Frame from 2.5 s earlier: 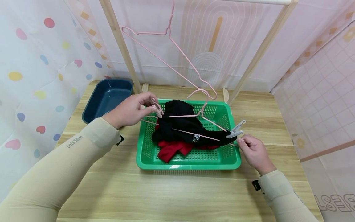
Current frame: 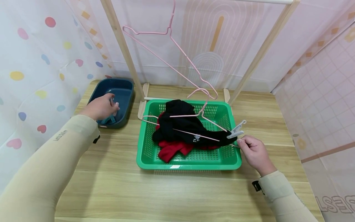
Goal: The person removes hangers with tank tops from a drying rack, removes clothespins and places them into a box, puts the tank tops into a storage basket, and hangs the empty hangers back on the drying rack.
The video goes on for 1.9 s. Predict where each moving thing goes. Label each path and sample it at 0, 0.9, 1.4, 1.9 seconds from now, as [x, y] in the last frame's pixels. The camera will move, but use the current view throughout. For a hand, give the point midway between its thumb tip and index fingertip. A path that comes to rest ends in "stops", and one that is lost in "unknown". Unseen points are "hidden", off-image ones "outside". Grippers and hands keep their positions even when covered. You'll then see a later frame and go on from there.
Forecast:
pink clothespin: [113, 102] [119, 114] [120, 114] [121, 116]
left hand: [109, 100] [111, 109] stops

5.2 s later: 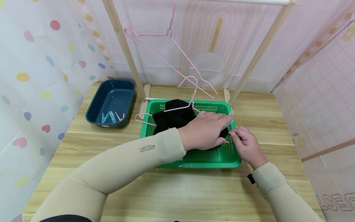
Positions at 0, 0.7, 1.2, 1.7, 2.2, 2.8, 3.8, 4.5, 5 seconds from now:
pink wire hanger: [190, 109] [189, 110] [188, 113] [188, 113] [188, 113] [188, 113] [188, 109] [191, 108] [189, 117]
black tank top: [175, 118] [176, 119] [176, 119] [176, 119] [176, 120] [176, 119] [174, 114] [192, 130] [186, 127]
white clothespin: [231, 115] [231, 128] [233, 128] [233, 132] [233, 132] [234, 128] [220, 124] [193, 116] [168, 105]
left hand: [221, 128] [224, 126] [223, 131] [222, 134] [222, 134] [223, 131] [214, 125] [186, 122] [163, 110]

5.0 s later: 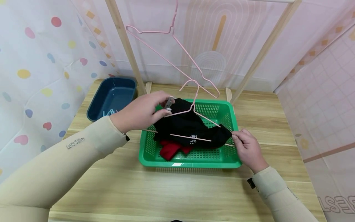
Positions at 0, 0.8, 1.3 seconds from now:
white clothespin: [169, 104] [132, 88] [123, 89]
left hand: [164, 109] [127, 95] [120, 90]

